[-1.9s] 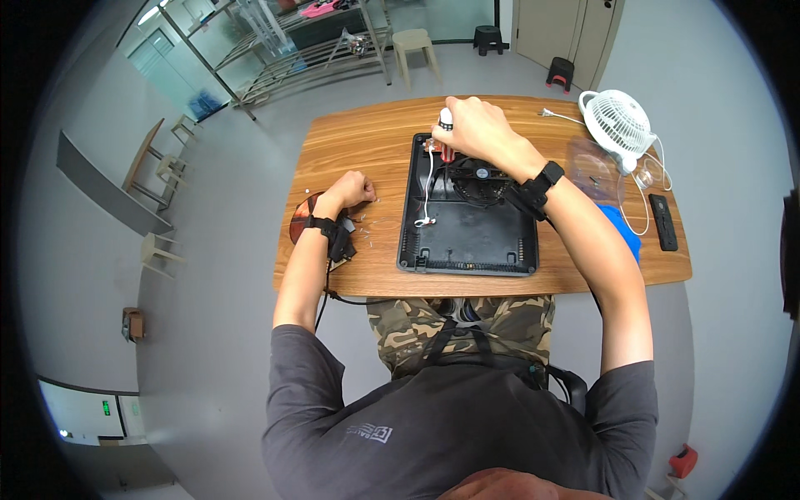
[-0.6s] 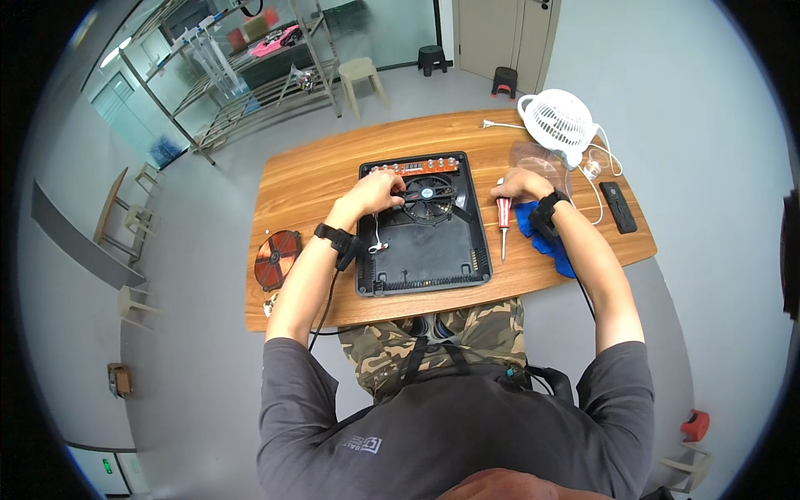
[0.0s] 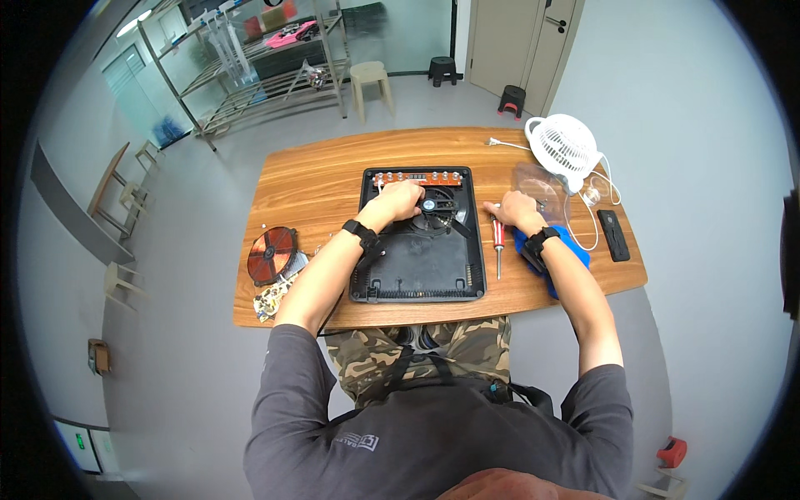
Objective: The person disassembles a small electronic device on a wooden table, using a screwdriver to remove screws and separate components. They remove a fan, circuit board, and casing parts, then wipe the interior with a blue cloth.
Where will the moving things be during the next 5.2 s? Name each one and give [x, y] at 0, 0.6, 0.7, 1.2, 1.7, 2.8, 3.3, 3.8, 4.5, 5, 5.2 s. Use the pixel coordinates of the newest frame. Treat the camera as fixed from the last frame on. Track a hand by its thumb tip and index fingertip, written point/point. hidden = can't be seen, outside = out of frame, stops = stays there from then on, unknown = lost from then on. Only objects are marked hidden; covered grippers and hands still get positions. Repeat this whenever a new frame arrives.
red and white screwdriver: [498, 236] [498, 236] [498, 236] [498, 236] [498, 236] [498, 236] [498, 236] [528, 234] [535, 113] [516, 124] [512, 125]
small black cooling fan: [429, 206] [424, 200] [420, 198] [390, 172] [322, 168] [317, 198] stops
left hand: [416, 213]/[419, 199] [409, 208]/[410, 194] [405, 205]/[405, 190] [374, 177]/[376, 160] [310, 174]/[315, 160] [309, 200]/[311, 187] [398, 185]/[402, 174] [419, 189]/[422, 175] stops
right hand: [487, 206]/[507, 208] [442, 208]/[449, 191] [440, 203]/[446, 186] [416, 178]/[421, 157] [345, 175]/[354, 159] [351, 187]/[355, 176] [484, 188]/[497, 185] [484, 223]/[495, 221] [465, 120]/[477, 106] [447, 129]/[460, 116] [445, 130]/[458, 116]

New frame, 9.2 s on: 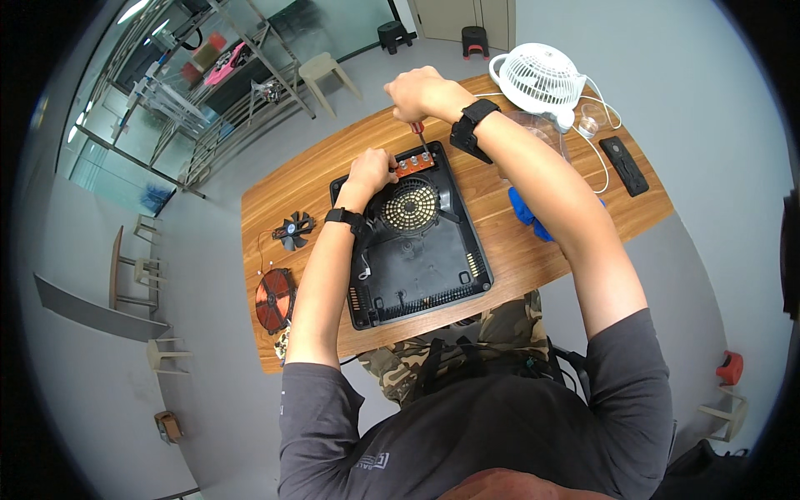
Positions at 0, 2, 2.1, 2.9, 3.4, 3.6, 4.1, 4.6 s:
right hand: [397, 105]/[401, 101] [394, 105]/[405, 101] [398, 103]/[407, 99] [388, 109]/[394, 92] [395, 115]/[405, 111] [387, 105]/[399, 106] [394, 108]/[402, 95] [387, 104]/[389, 89]

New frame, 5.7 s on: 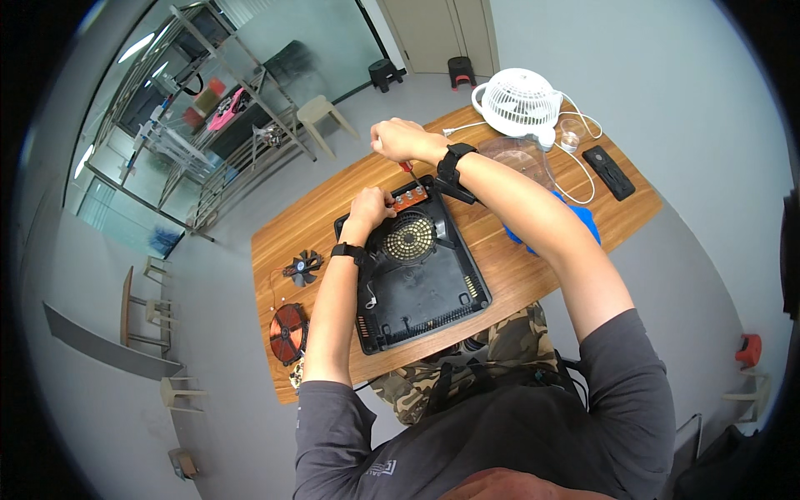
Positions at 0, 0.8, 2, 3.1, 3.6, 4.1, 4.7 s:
red and white screwdriver: [404, 164] [405, 160] [375, 168] [310, 231] [308, 236] [349, 199] [422, 154]
left hand: [392, 215]/[389, 202] [391, 215]/[388, 202] [382, 215]/[376, 200] [335, 255]/[334, 250] [335, 259]/[333, 258] [337, 276]/[335, 271] [350, 217]/[349, 214]
right hand: [374, 148]/[380, 141] [387, 146]/[389, 128] [358, 153]/[363, 136] [288, 220]/[290, 205] [283, 227]/[290, 208] [326, 185]/[335, 165] [403, 136]/[415, 120]

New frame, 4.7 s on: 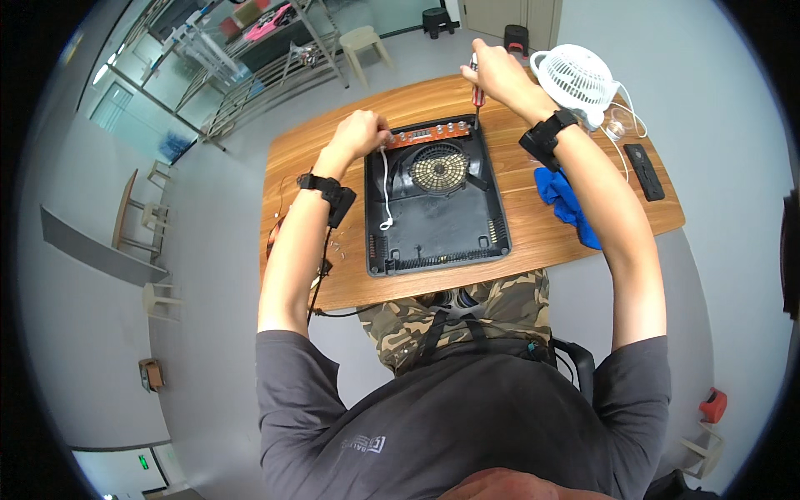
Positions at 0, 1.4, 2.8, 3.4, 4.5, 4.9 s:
red and white screwdriver: [478, 90] [463, 100] [458, 107] [463, 107] stops
left hand: [385, 134]/[383, 131] [464, 108]/[458, 103] [465, 103]/[454, 96] [474, 104]/[463, 97] [470, 102]/[454, 98] [465, 100]/[454, 99]
right hand: [463, 67]/[478, 57] [448, 78]/[462, 67] [437, 79]/[442, 75] [450, 75]/[458, 73] [442, 79]/[458, 74] [440, 73]/[455, 73]

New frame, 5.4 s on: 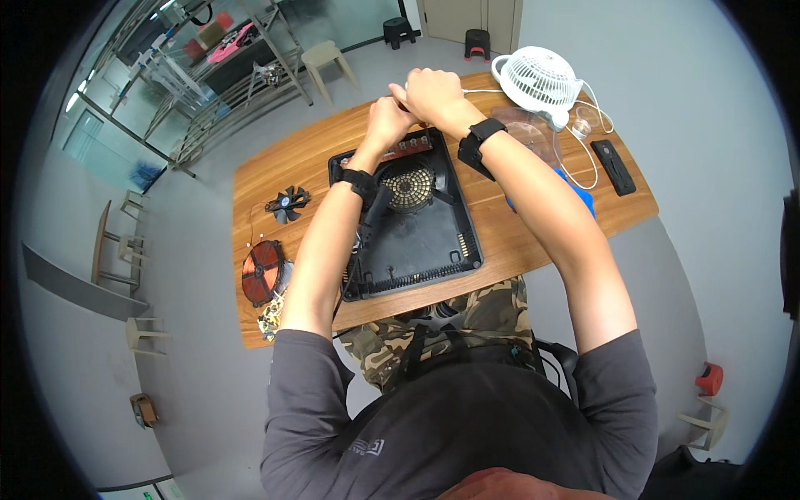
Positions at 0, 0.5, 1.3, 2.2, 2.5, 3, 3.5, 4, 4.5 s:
red and white screwdriver: [420, 121] [427, 125] [423, 109] [425, 117] [420, 108] [421, 107] [418, 103] [368, 117] [314, 145]
left hand: [426, 113]/[407, 115] [432, 126]/[422, 118] [433, 118]/[422, 114] [435, 124]/[421, 116] [431, 123]/[414, 113] [435, 127]/[421, 116] [431, 126]/[420, 112] [372, 161]/[369, 150] [331, 178]/[326, 176]
right hand: [398, 90]/[416, 89] [413, 100]/[424, 97] [408, 94]/[425, 83] [415, 107]/[414, 95] [405, 99]/[425, 85] [411, 102]/[426, 89] [411, 97]/[425, 84] [356, 106]/[372, 94] [299, 135]/[318, 118]

